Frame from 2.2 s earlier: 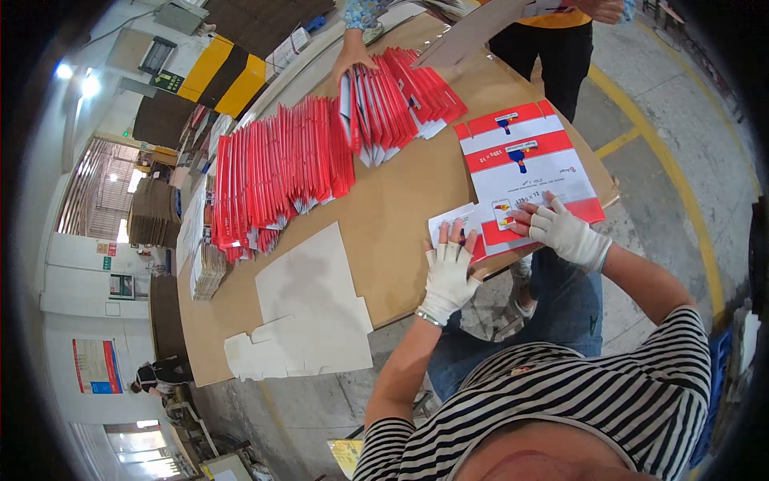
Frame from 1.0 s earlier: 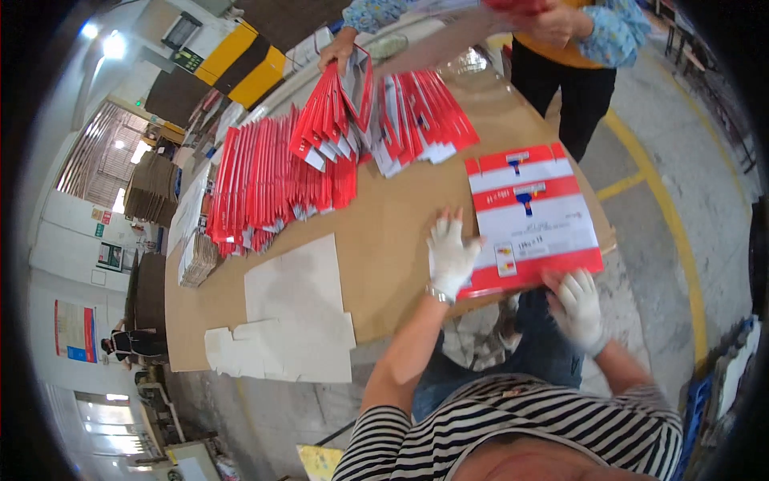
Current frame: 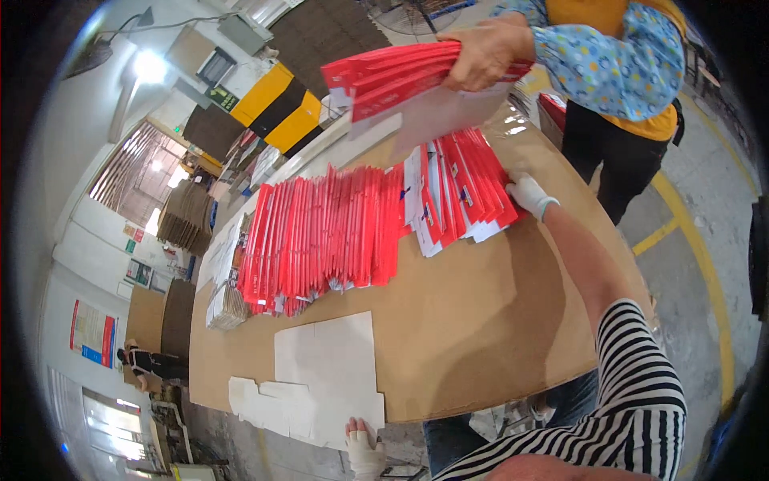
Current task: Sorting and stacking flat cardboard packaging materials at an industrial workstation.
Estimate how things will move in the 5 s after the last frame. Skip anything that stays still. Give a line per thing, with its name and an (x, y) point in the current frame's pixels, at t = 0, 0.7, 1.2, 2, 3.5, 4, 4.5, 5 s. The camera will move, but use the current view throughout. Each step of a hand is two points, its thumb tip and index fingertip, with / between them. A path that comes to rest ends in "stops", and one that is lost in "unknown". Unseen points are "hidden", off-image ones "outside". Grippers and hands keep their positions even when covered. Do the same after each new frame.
red and white carton blank: (324, 385) (463, 375) (560, 342) (581, 313) (557, 302) (556, 331) stops
left hand: (377, 441)/(360, 421) (463, 439)/(447, 408) (478, 389)/(475, 380) (542, 363)/(539, 338) (477, 372)/(467, 362) (436, 420)/(435, 390) (442, 361)/(431, 353) (501, 386)/(506, 354)
right hand: (507, 185)/(507, 177) (532, 396)/(527, 396) (625, 359)/(625, 352) (626, 352)/(644, 343) (600, 353)/(590, 331) (547, 395)/(534, 375) (554, 382)/(537, 362) (557, 375)/(536, 360)

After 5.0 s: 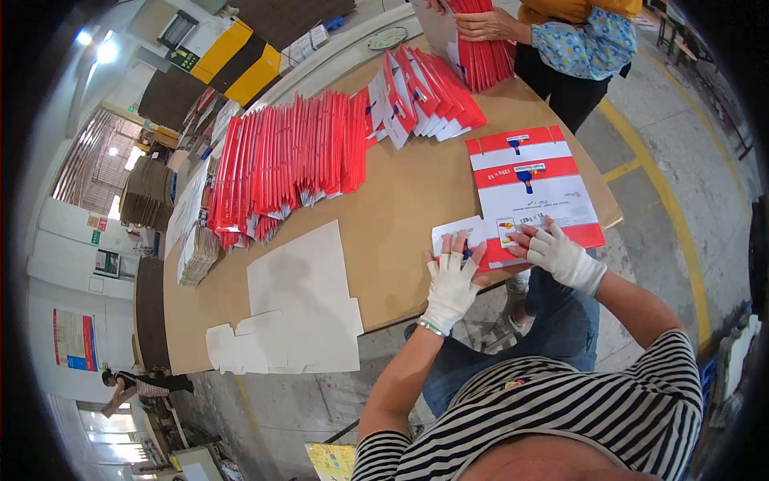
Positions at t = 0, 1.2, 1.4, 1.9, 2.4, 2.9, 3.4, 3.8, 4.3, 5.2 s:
red and white carton blank: (529, 202) (553, 205) (536, 171) (488, 94) (452, 92) hidden hidden hidden hidden hidden
red and white carton blank: (298, 303) (298, 303) (298, 303) (298, 303) (307, 305) (327, 304) (299, 333) (453, 264) (519, 225) (561, 230)
left hand: (481, 280)/(482, 243) (525, 269)/(497, 238) (506, 296)/(486, 253) (370, 362)/(331, 337) (361, 366)/(355, 349) (377, 367)/(358, 357) (380, 361)/(354, 352) (401, 351)/(376, 330) (451, 280)/(444, 275) (538, 297)/(539, 251)
right hand: (536, 262)/(513, 246) (555, 309)/(552, 292) (606, 242)/(601, 228) (516, 102)/(508, 99) (438, 280)/(413, 264) (399, 340)/(369, 338) (357, 296)/(334, 297) (525, 303)/(507, 302) (593, 276)/(585, 261) (541, 279)/(536, 274)

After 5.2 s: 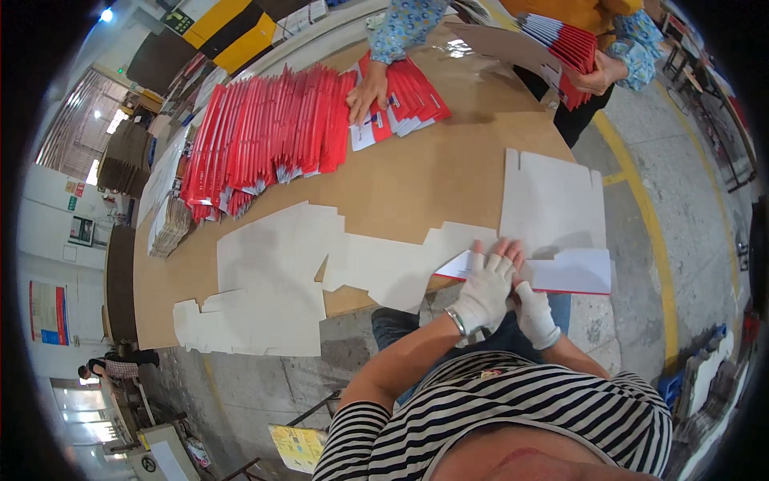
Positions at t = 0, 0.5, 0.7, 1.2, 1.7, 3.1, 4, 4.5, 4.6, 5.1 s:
red and white carton blank: (541, 234) (468, 199) (478, 208) (517, 187) (489, 212) (498, 210) (493, 208) (490, 205) (494, 210) (499, 168)
left hand: (509, 297)/(515, 252) (507, 312)/(498, 268) (431, 314)/(431, 283) (411, 275)/(408, 266) (426, 312)/(409, 254) (435, 286)/(432, 246) (442, 283)/(438, 247) (442, 228)/(420, 196) (445, 235)/(420, 207) (387, 298)/(360, 269)
right hand: (515, 280)/(510, 275) (518, 250)/(509, 225) (536, 246)/(526, 224) (562, 241)/(553, 211) (492, 288)/(474, 258) (499, 271)/(475, 255) (495, 280)/(475, 264) (504, 293)/(490, 275) (512, 303)/(506, 288) (581, 209)/(573, 192)

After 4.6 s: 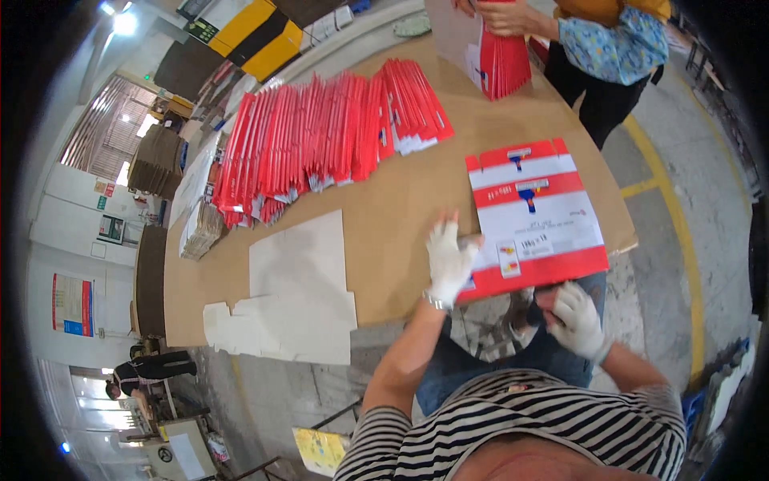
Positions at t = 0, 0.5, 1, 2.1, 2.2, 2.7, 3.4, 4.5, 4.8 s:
red and white carton blank: (532, 221) (539, 178) (456, 101) stops
red and white carton blank: (294, 292) (294, 292) (296, 294) (533, 242) (535, 233) (527, 225) (595, 220) (531, 216) (530, 214)
left hand: (483, 244)/(458, 215) (422, 308)/(396, 278) (349, 357)/(329, 337) (439, 305)/(441, 289) (447, 285)/(441, 271) (505, 267)/(501, 245) (550, 311)/(547, 258) (428, 312)/(425, 271) (412, 278)/(373, 263)
right hand: (548, 317)/(542, 302) (619, 219)/(612, 201) (474, 106)/(477, 103) (608, 285)/(598, 279) (604, 288)/(599, 271) (587, 256)/(611, 219) (588, 264)/(590, 246) (533, 295)/(519, 263) (530, 294)/(517, 260)

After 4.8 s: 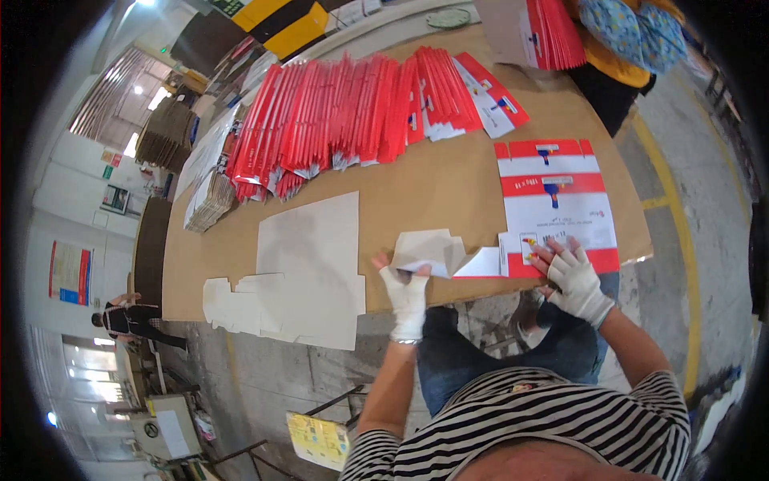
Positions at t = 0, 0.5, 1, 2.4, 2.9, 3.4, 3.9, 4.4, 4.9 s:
red and white carton blank: (491, 95) (491, 95) (491, 95) (491, 95) (491, 95) (491, 95) (495, 95) (478, 106) hidden
red and white carton blank: (553, 214) (555, 213) (558, 210) (589, 187) (544, 112) (513, 99) (513, 99) (488, 105) (486, 103)
left hand: (430, 266)/(391, 248) (488, 284)/(493, 243) (493, 277)/(496, 240) (484, 299)/(472, 257) (413, 243)/(407, 211) (464, 146)/(471, 121) (458, 145)/(469, 122) (460, 140)/(470, 127) (369, 328)/(330, 306)
right hand: (545, 292)/(535, 258) (552, 272)/(533, 253) (550, 284)/(533, 265) (652, 258)/(648, 234) (598, 136)/(592, 128) (532, 109)/(533, 104) (508, 118)/(524, 85) (479, 125)/(492, 104) (544, 142)/(539, 128)

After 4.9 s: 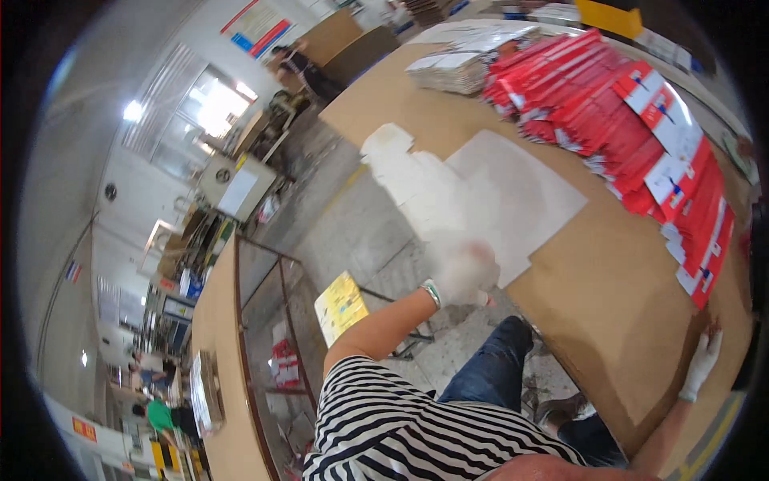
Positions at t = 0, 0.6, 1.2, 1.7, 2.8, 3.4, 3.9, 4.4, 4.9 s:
red and white carton blank: (493, 204) (493, 248) (617, 355) (624, 381) (665, 437) (685, 385) (657, 381) stops
left hand: (488, 297)/(481, 249) (526, 335)/(532, 326) (554, 318)/(564, 305) (572, 356)/(580, 346) (580, 451)/(627, 420) (574, 352)/(581, 345) (530, 335)/(572, 313) (582, 313)/(582, 296) (579, 372)/(611, 349)
right hand: (707, 333)/(715, 319) (577, 361)/(584, 332) (640, 444)/(643, 437) (624, 465)/(638, 452) (633, 451)/(644, 446) (641, 451)/(663, 431) (595, 425)/(618, 398) (606, 424)/(620, 397) (604, 423)/(613, 397)

